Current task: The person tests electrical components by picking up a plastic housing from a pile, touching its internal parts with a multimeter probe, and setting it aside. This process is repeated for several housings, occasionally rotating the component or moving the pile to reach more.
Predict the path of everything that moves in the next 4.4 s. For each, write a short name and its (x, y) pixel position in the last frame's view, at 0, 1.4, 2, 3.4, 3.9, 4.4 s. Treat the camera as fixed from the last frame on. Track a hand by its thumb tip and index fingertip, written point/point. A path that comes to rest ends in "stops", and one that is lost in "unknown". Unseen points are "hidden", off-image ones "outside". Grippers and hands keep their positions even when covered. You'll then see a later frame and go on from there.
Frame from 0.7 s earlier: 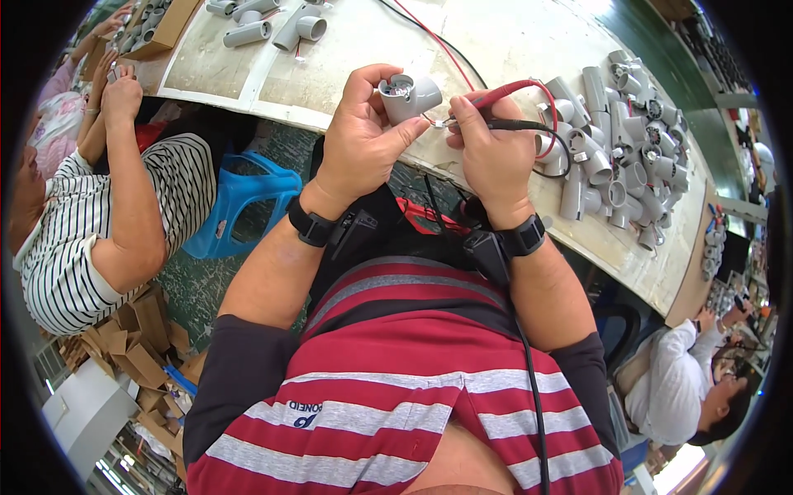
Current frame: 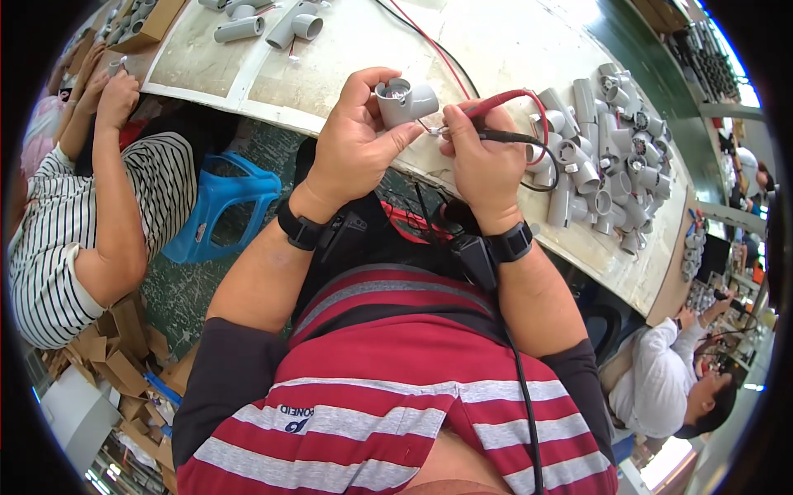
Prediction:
gray plastic housing: (406, 103) (334, 16) (345, 17) stops
gray plastic housing: (556, 108) (556, 108) (542, 111) (401, 127) stops
red and black test probes: (482, 121) (467, 128) (469, 160) (477, 126) stops
left hand: (419, 129)/(401, 76) (352, 31)/outside (528, 96)/(539, 92) (412, 156)/(402, 120) stops
right hand: (448, 111)/(454, 110) (441, 119)/(446, 118) (443, 158)/(451, 164) (443, 117)/(448, 115) stops

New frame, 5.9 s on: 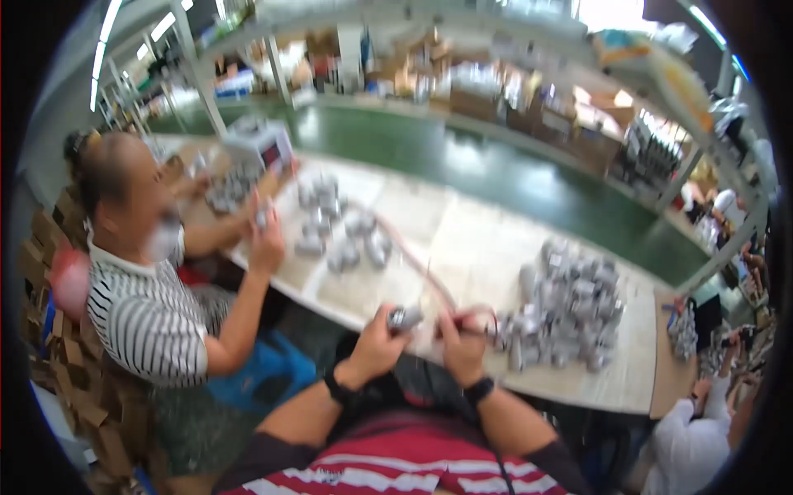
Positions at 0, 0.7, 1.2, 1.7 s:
gray plastic housing: (404, 319) outside hidden hidden
red and black test probes: (463, 325) (451, 331) (451, 338) (447, 327)
left hand: (410, 333)/(402, 313) (509, 10)/outside outside (538, 170)/(547, 144)
right hand: (440, 319)/(443, 326) (434, 334)/(433, 333) (433, 342)/(429, 342) (430, 332)/(432, 334)

